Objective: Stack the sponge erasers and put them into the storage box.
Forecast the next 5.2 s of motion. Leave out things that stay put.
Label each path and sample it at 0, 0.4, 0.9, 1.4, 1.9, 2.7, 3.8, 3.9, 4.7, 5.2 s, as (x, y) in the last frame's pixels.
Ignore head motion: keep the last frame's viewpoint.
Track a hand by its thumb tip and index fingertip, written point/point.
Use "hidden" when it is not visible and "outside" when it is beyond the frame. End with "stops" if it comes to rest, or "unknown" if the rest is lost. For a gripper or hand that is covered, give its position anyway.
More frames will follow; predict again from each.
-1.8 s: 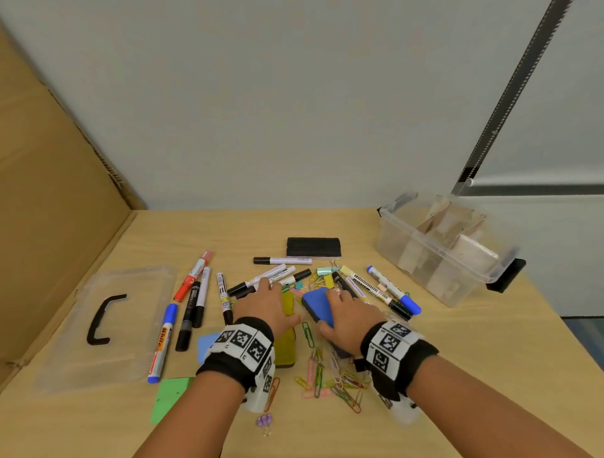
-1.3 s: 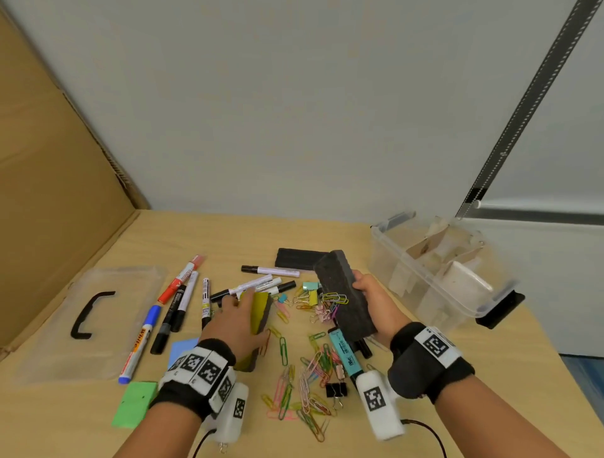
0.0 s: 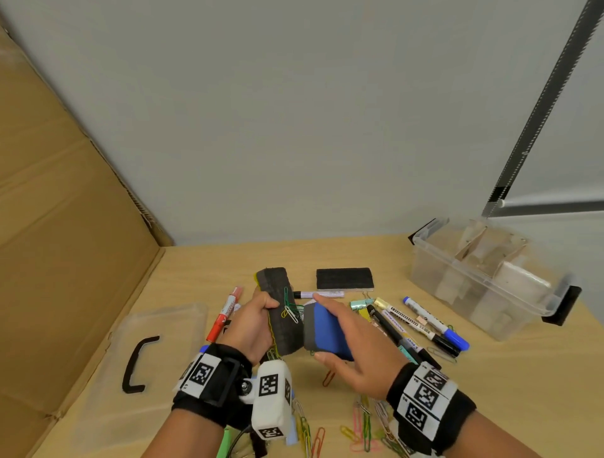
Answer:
yellow sponge eraser: (281, 310) (283, 300) (280, 302) (286, 311) (276, 311) (284, 308) (290, 329) (290, 326) (288, 319) (270, 313)
blue sponge eraser: (327, 330) (318, 339) (318, 331) (321, 323) (333, 337) (315, 349) (334, 317) (329, 317) (311, 322) (291, 311)
left hand: (279, 303)/(288, 290) (279, 294)/(287, 274) (275, 294)/(289, 281) (282, 303)/(289, 288) (273, 303)/(280, 286) (282, 299)/(294, 284) (292, 324)/(302, 305) (293, 322)/(302, 300) (299, 320)/(303, 296) (277, 306)/(286, 295)
right hand: (315, 356)/(316, 297) (305, 364)/(308, 312) (303, 357)/(305, 306) (307, 346)/(308, 308) (322, 358)/(320, 319) (312, 375)/(295, 313) (345, 288)/(331, 288) (338, 286)/(322, 285) (309, 289)/(318, 282) (315, 321)/(315, 323)

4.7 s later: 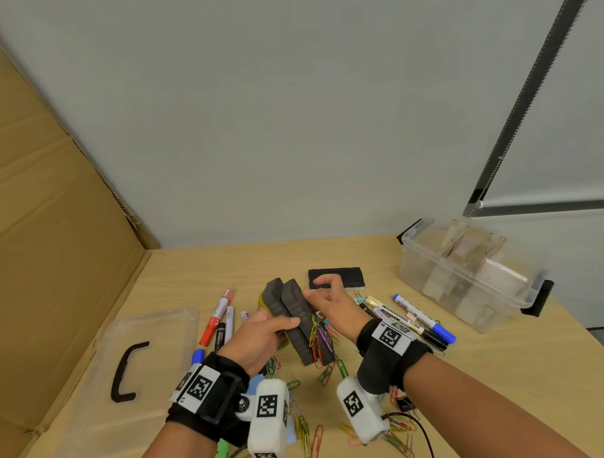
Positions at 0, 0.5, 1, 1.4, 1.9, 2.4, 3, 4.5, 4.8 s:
yellow sponge eraser: (285, 319) (267, 314) (260, 316) (262, 313) (263, 315) (261, 320) (260, 327) (255, 338) (291, 336)
blue sponge eraser: (308, 321) (288, 311) (283, 315) (282, 309) (282, 310) (280, 315) (281, 324) (276, 331) (312, 328)
purple eraser with black felt: (338, 277) (338, 277) (338, 277) (338, 277) (338, 277) (338, 277) (338, 277) (354, 261) (438, 221)
left hand: (297, 320)/(299, 296) (273, 307)/(282, 295) (268, 311)/(279, 298) (275, 307)/(284, 298) (272, 309)/(281, 297) (261, 310)/(273, 298) (264, 312)/(276, 301) (258, 313)/(268, 303) (295, 308)/(301, 302)
right hand: (305, 289)/(313, 282) (313, 319)/(313, 322) (316, 335)/(323, 337) (300, 324)/(313, 327) (312, 324)/(316, 326) (313, 320)/(299, 301) (319, 331)/(315, 332) (348, 251)/(360, 250) (441, 207)/(442, 198)

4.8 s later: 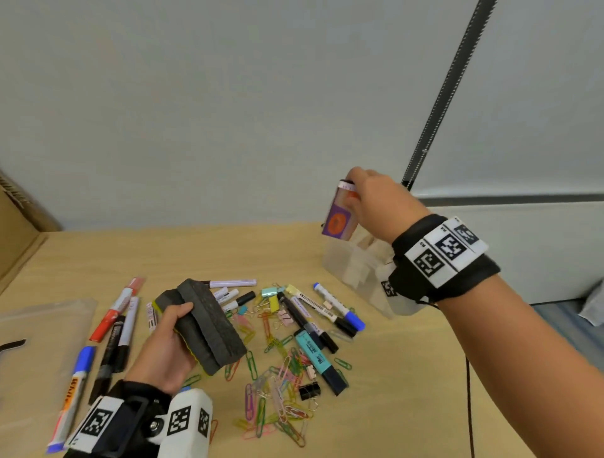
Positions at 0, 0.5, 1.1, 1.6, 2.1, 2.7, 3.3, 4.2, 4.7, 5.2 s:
yellow sponge eraser: (187, 330) (220, 324) (218, 328) (224, 329) (277, 297) (280, 292) (247, 313) (242, 311) (338, 280) (376, 221)
blue sponge eraser: (212, 321) (248, 314) (246, 319) (250, 320) (303, 292) (367, 226) (371, 226) (359, 260) (381, 251) (381, 251)
purple eraser with black felt: (341, 212) (394, 216) (381, 253) (378, 255) (374, 258) (374, 258) (374, 258) hidden hidden hidden
clear plastic storage box: (368, 269) (368, 269) (368, 269) (376, 254) (365, 263) stops
left hand: (192, 300)/(206, 293) (225, 296)/(232, 288) (222, 300)/(231, 297) (228, 300)/(240, 299) (301, 280)/(283, 257) (303, 272)/(289, 255) (266, 297)/(258, 276) (262, 295)/(255, 272) (371, 303)/(350, 251) (323, 249)/(322, 221)
right hand: (348, 197)/(351, 188) (399, 195)/(403, 186) (371, 232)/(378, 224) (356, 280)/(336, 253) (321, 265)/(312, 257) (378, 196)/(373, 191) (380, 200)/(379, 197) (358, 229)/(357, 225) (341, 268)/(330, 268) (388, 214)/(377, 200)

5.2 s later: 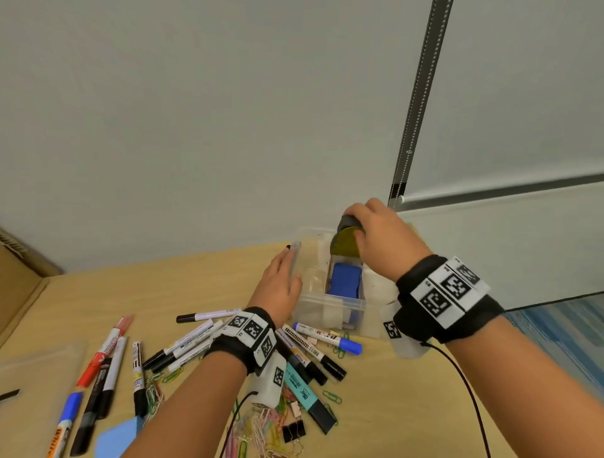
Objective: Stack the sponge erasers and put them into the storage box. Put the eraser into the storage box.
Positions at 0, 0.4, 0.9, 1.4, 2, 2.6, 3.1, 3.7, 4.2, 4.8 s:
yellow sponge eraser: (345, 241) (345, 267) (341, 275) (344, 279) (341, 277) (341, 277) (341, 277) (341, 277) (341, 277) hidden
small light blue block eraser: (117, 439) (117, 439) (117, 439) (117, 439) (118, 438) (63, 409) (10, 387) (127, 356) (171, 357) (163, 363)
small green block eraser: outside outside outside outside outside outside outside (294, 278) (340, 256) (346, 277)
left hand: (299, 273)/(297, 242) (297, 272)/(294, 244) (298, 272)/(294, 244) (301, 271)/(290, 244) (134, 448)/(137, 408) (88, 408)/(76, 392) (33, 372)/(22, 364) (145, 341)/(136, 331) (187, 339)/(178, 325) (180, 347)/(173, 332)
right hand: (359, 231)/(346, 217) (341, 244)/(337, 238) (340, 257)/(343, 249) (336, 262)/(340, 258) (272, 323)/(262, 313) outside outside/(57, 455) (282, 268)/(290, 261) (340, 255)/(343, 242) (353, 291)/(355, 273)

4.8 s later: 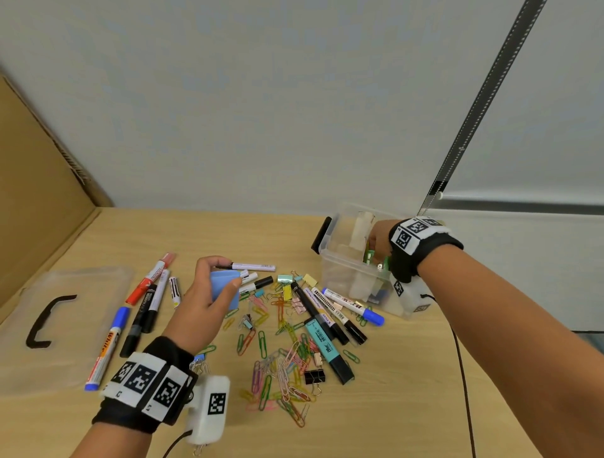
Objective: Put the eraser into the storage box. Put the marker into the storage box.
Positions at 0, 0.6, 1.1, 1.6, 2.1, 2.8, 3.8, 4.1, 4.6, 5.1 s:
small light blue block eraser: (225, 286) (271, 281) (388, 240) (377, 241) (381, 249) stops
white marker with blue cap: (353, 306) (353, 306) (353, 306) (353, 306) (353, 306) (345, 303) (350, 220) (339, 256) (339, 251) (339, 251)
teal highlighter: (328, 350) (328, 350) (328, 350) (328, 350) (328, 350) (334, 358) (288, 320) (279, 323) (320, 253) (351, 256)
left hand: (237, 278)/(232, 265) (276, 283)/(274, 255) (376, 252)/(374, 213) (353, 248)/(345, 222) (357, 249)/(348, 222) (326, 343)/(341, 334) (278, 318)/(297, 300) (269, 322)/(289, 305) (307, 264)/(324, 247) (345, 243)/(343, 238)
right hand: (380, 271)/(382, 256) (370, 234)/(365, 238) (384, 247)/(380, 234) (382, 261)/(389, 238) (388, 237)/(388, 225) (361, 312)/(352, 298) (358, 229)/(361, 218) (340, 239)/(349, 248) (428, 267)/(444, 247) (429, 266)/(449, 244)

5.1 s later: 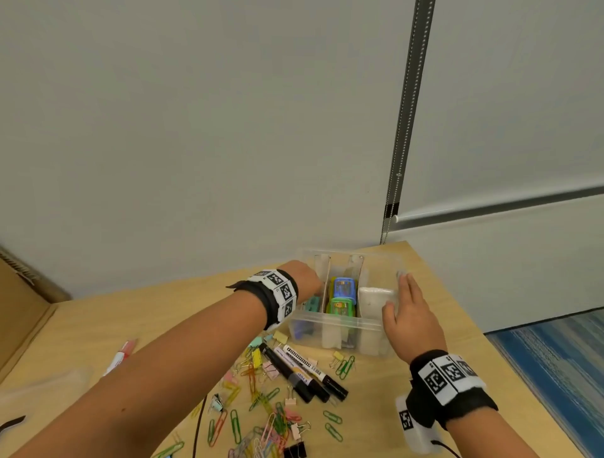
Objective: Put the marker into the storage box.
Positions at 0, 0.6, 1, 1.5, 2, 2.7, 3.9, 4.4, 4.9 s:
cream paint marker with black cap: (314, 371) (314, 371) (312, 366) (321, 345) (305, 279) hidden hidden hidden hidden
black marker: (287, 373) (287, 373) (294, 381) (300, 374) (253, 361) (309, 289) (301, 298) stops
white marker with yellow label and black cap: (301, 374) (301, 374) (301, 374) (301, 374) (301, 374) (301, 374) (296, 363) (298, 290) hidden
pale lilac marker with black cap: (200, 343) (200, 343) (200, 343) (200, 343) (200, 343) (200, 343) (218, 334) (217, 316) (212, 338)
left hand: (305, 291)/(305, 286) (278, 364)/(283, 358) (290, 381)/(306, 371) (294, 371)/(308, 359) (250, 372)/(264, 352) (296, 308)/(318, 290) (212, 333)/(220, 327) (211, 319)/(219, 313) (216, 345)/(217, 335)
right hand: (389, 300)/(404, 272) (344, 322)/(342, 309) (332, 387)/(332, 369) (317, 348)/(322, 345) (305, 281)/(310, 279) (379, 302)/(398, 275) (315, 374)/(310, 359) (307, 302)/(306, 290) (311, 281)/(312, 268)

